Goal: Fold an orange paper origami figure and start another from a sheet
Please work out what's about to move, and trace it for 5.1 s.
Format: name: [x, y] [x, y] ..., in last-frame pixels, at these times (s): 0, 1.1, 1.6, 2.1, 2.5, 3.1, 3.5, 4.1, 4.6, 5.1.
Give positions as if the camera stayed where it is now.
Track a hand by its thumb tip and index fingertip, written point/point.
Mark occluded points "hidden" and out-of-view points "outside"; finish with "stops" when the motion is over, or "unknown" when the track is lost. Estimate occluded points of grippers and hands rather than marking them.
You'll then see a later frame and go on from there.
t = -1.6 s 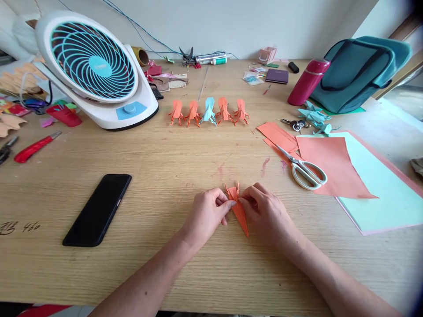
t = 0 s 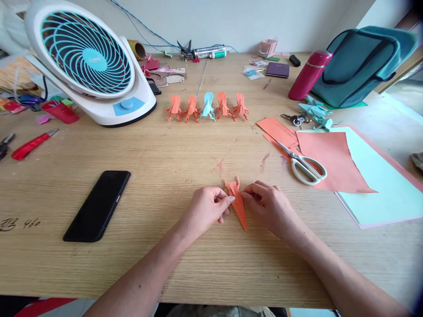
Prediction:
orange origami figure: [237, 202] [240, 194] [241, 193] [238, 191] [230, 184] [231, 184] [232, 184] [236, 194] [244, 191] [238, 196]
left hand: [234, 197]/[229, 208] [236, 198]/[233, 206] [238, 198]/[237, 205] [242, 195]/[235, 202] [230, 184]/[228, 192] [235, 184]/[236, 187] [233, 184]/[232, 190] [242, 193]/[242, 201] [243, 191]/[245, 199] [252, 211]/[237, 205]
right hand: [244, 194]/[246, 203] [246, 192]/[247, 202] [246, 191]/[247, 201] [243, 191]/[245, 200] [237, 199]/[237, 203] [239, 193]/[234, 203] [234, 199]/[238, 200] [242, 192]/[234, 192] [246, 191]/[247, 193] [240, 202]/[244, 202]

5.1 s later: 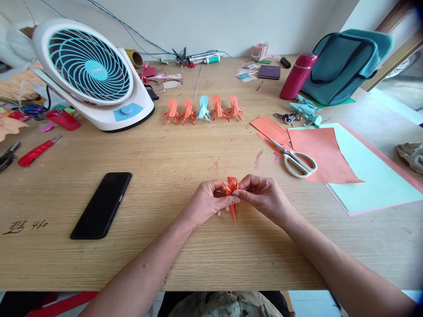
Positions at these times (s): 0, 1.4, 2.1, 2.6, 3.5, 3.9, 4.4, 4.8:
left hand: [245, 202]/[233, 198] [236, 185]/[230, 194] [234, 188]/[230, 193] [233, 182]/[235, 189] [234, 188]/[233, 192] [231, 190]/[230, 193] [233, 190]/[232, 193] [235, 190]/[231, 194]
right hand: [234, 194]/[239, 195] [243, 198]/[229, 199] [240, 194]/[235, 195] [236, 186]/[240, 190] [236, 183]/[241, 190] [235, 185]/[240, 189] [234, 187]/[240, 194] [236, 186]/[241, 195]

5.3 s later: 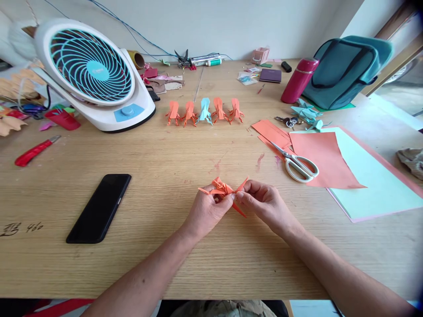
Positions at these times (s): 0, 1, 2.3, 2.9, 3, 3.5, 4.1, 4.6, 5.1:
orange origami figure: [226, 190] [232, 184] [238, 190] [245, 189] [246, 189] [249, 188] [250, 188] [248, 188] [245, 187]
left hand: [237, 194]/[234, 198] [238, 190]/[236, 190] [237, 195]/[228, 192] [236, 197]/[228, 195] [235, 195]/[233, 196] [235, 198]/[242, 201] [235, 197]/[241, 200] [236, 193]/[231, 198] [235, 190]/[230, 193]
right hand: [234, 196]/[241, 201] [240, 187]/[244, 197] [236, 195]/[231, 196] [235, 195]/[238, 199] [236, 193]/[242, 200] [242, 188]/[246, 198] [241, 188]/[243, 198] [237, 193]/[241, 197] [234, 198]/[236, 198]

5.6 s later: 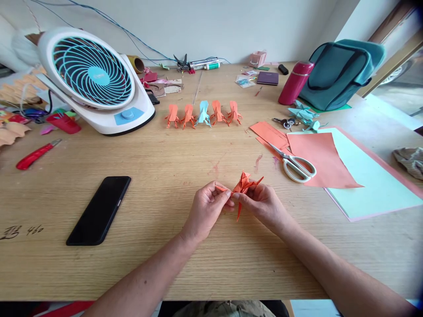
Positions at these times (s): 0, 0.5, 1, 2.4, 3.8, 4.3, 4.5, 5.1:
orange origami figure: [243, 187] [245, 187] [244, 187] [238, 184] [232, 184] [231, 185] [230, 184] [225, 186]
left hand: [232, 191]/[231, 197] [235, 192]/[233, 200] [234, 192]/[231, 198] [234, 189]/[229, 192] [239, 193]/[234, 193] [241, 192]/[233, 186] [241, 192]/[230, 183] [239, 193]/[234, 192]
right hand: [231, 195]/[236, 199] [231, 194]/[240, 204] [230, 196]/[242, 204] [239, 188]/[239, 195] [241, 186]/[242, 182] [240, 187]/[242, 180] [242, 186]/[246, 179] [238, 189]/[240, 192]

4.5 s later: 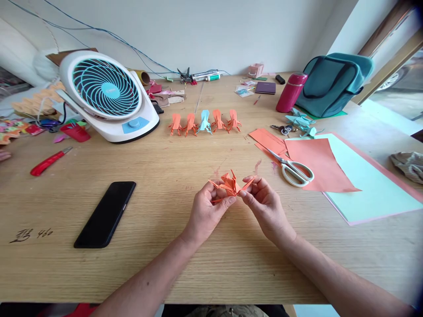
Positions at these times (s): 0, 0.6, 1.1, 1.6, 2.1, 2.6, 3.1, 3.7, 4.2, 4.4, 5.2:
orange origami figure: [229, 188] [225, 190] [219, 190] [221, 189] [221, 189] [221, 192] stops
left hand: [240, 195]/[230, 187] [238, 196]/[234, 195] [234, 195]/[229, 202] [235, 197]/[232, 195] [234, 195]/[232, 193] [236, 198]/[232, 199] [234, 200]/[231, 197] [234, 203]/[232, 206] stops
right hand: [241, 190]/[245, 183] [237, 192]/[240, 196] [238, 192]/[237, 193] [238, 192]/[237, 194] [237, 193]/[237, 196] [239, 198]/[239, 196] [239, 199]/[238, 201] [240, 201]/[236, 203] [240, 202]/[238, 204] stops

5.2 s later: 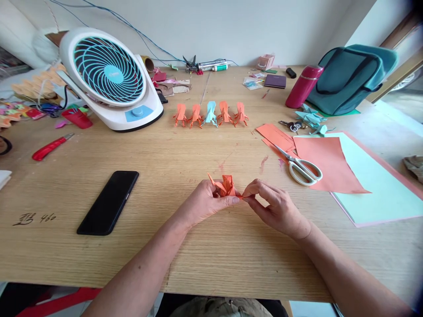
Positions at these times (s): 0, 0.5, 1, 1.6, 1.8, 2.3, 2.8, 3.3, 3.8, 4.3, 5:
left hand: [242, 199]/[240, 199] [246, 201]/[240, 202] [244, 197]/[237, 199] [243, 196]/[238, 200] [243, 195]/[238, 200] [246, 194]/[239, 198] [246, 195]/[238, 198] [244, 194]/[235, 197] [245, 194]/[235, 200] [244, 191]/[237, 197] [243, 189]/[233, 197]
right hand: [249, 198]/[245, 202] [249, 196]/[247, 201] [245, 197]/[244, 201] [243, 195]/[245, 201] [243, 195]/[244, 199] [241, 194]/[243, 195] [240, 193]/[242, 195] [243, 191]/[241, 195] stops

